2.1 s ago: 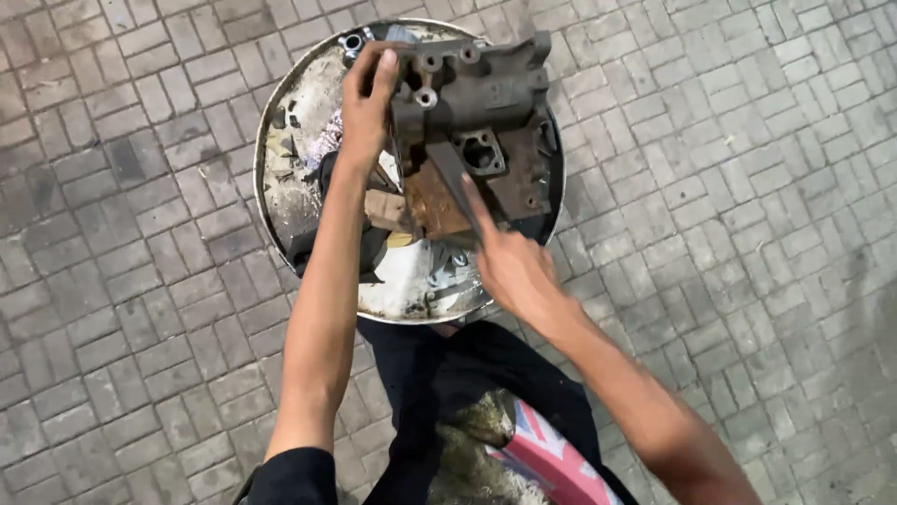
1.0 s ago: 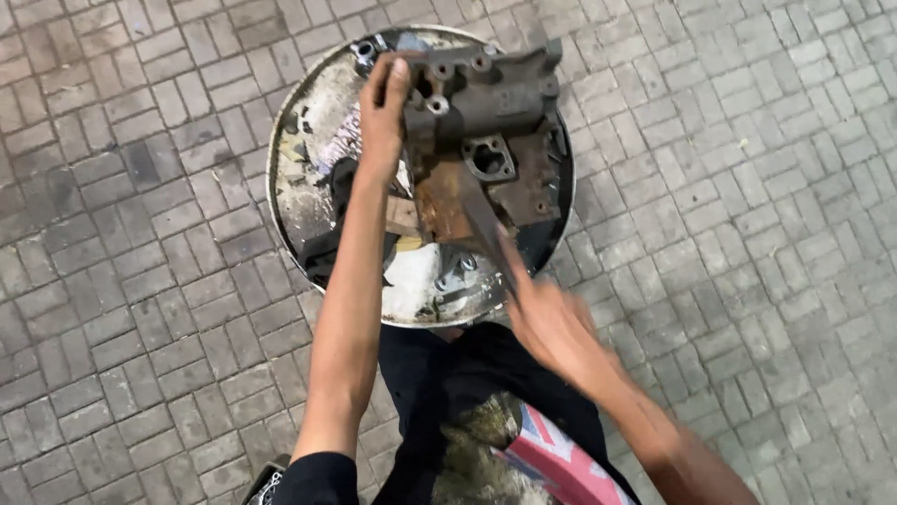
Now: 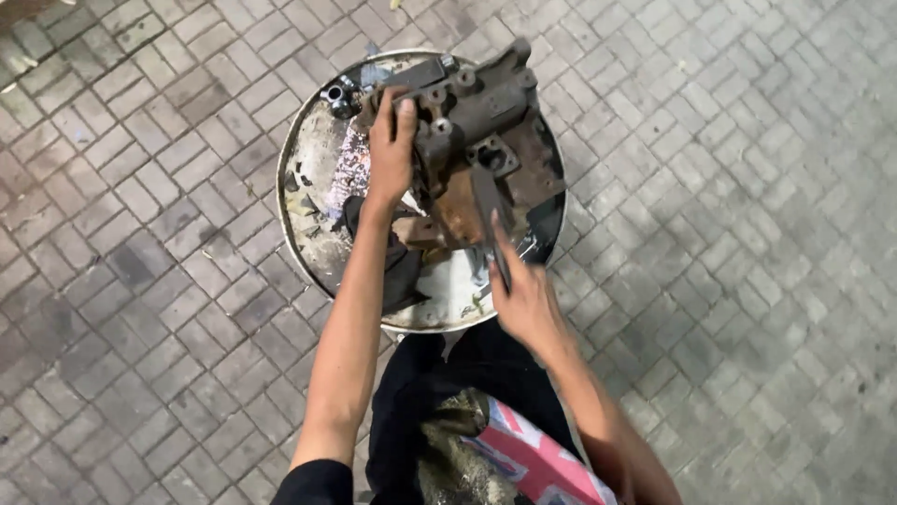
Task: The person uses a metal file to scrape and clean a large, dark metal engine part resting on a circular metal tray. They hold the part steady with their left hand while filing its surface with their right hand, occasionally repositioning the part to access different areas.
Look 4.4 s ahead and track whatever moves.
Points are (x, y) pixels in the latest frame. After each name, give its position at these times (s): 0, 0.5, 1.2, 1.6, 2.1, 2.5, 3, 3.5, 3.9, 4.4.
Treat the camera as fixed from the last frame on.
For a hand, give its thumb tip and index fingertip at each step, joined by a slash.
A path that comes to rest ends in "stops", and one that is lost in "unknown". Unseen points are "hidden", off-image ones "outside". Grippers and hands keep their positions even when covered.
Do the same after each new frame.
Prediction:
wire brush with dark handle: (493, 224) (480, 212) (487, 257) (489, 258) (480, 221) (479, 226) (478, 204) (479, 213) (473, 209) (487, 231)
left hand: (407, 104)/(417, 93) (408, 107)/(420, 91) (410, 106)/(397, 87) (405, 104)/(405, 83) (404, 107)/(421, 97) (407, 105)/(398, 81) (409, 108)/(414, 86) (405, 105)/(393, 83) (405, 106)/(397, 80) (402, 103)/(414, 86)
right hand: (495, 264)/(497, 216) (477, 249)/(486, 197) (483, 296)/(493, 247) (486, 301)/(500, 253) (476, 268)/(485, 213) (479, 270)/(484, 216) (477, 250)/(483, 193) (482, 258)/(488, 203) (479, 255)/(481, 197) (488, 275)/(494, 219)

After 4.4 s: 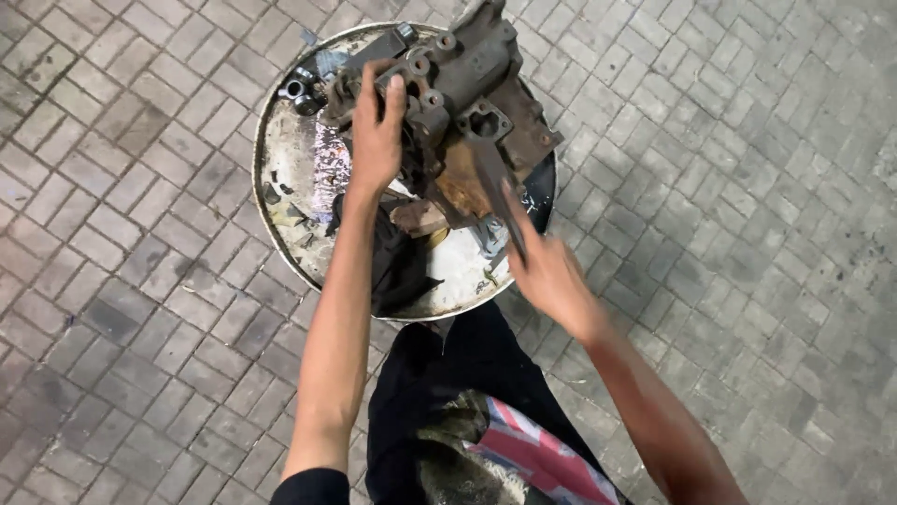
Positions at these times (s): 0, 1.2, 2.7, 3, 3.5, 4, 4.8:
wire brush with dark handle: (503, 199) (484, 170) (511, 218) (512, 214) (522, 230) (504, 211) (515, 219)
left hand: (394, 82)/(394, 61) (395, 89)/(369, 61) (397, 87)/(400, 67) stops
right hand: (512, 244)/(508, 185) (493, 218)/(489, 153) (523, 263)/(519, 198) (529, 265)/(521, 193) (533, 272)/(531, 211) (518, 258)/(513, 193) (530, 262)/(526, 200)

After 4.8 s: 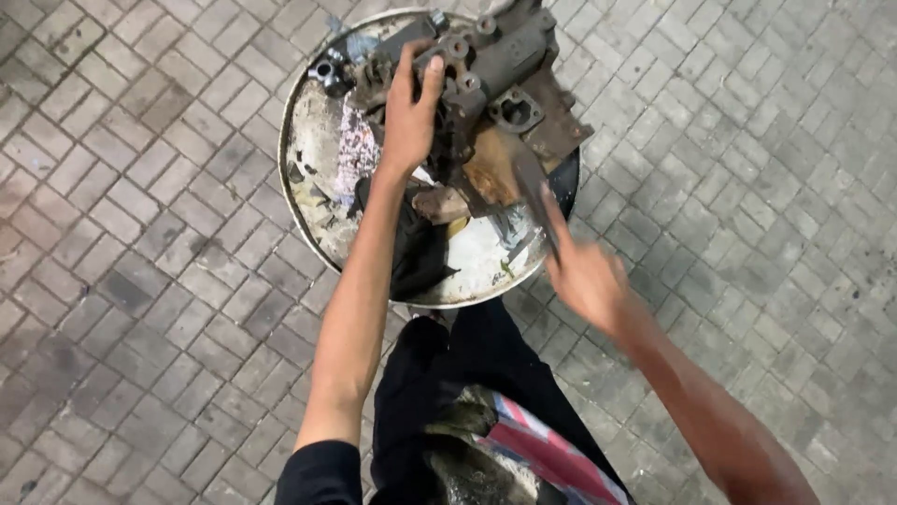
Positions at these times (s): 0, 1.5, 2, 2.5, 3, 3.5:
wire brush with dark handle: (540, 208) (520, 179) (547, 208) (548, 205) (524, 177) (513, 171)
left hand: (433, 66)/(436, 46) (432, 62)/(435, 45) (434, 67)/(436, 55) (432, 65)/(409, 40) (434, 62)/(406, 44) (429, 65)/(393, 48)
right hand: (552, 251)/(552, 188) (525, 226)/(533, 161) (565, 258)/(556, 188) (566, 258)/(563, 187) (561, 230)/(525, 153) (541, 226)/(521, 157)

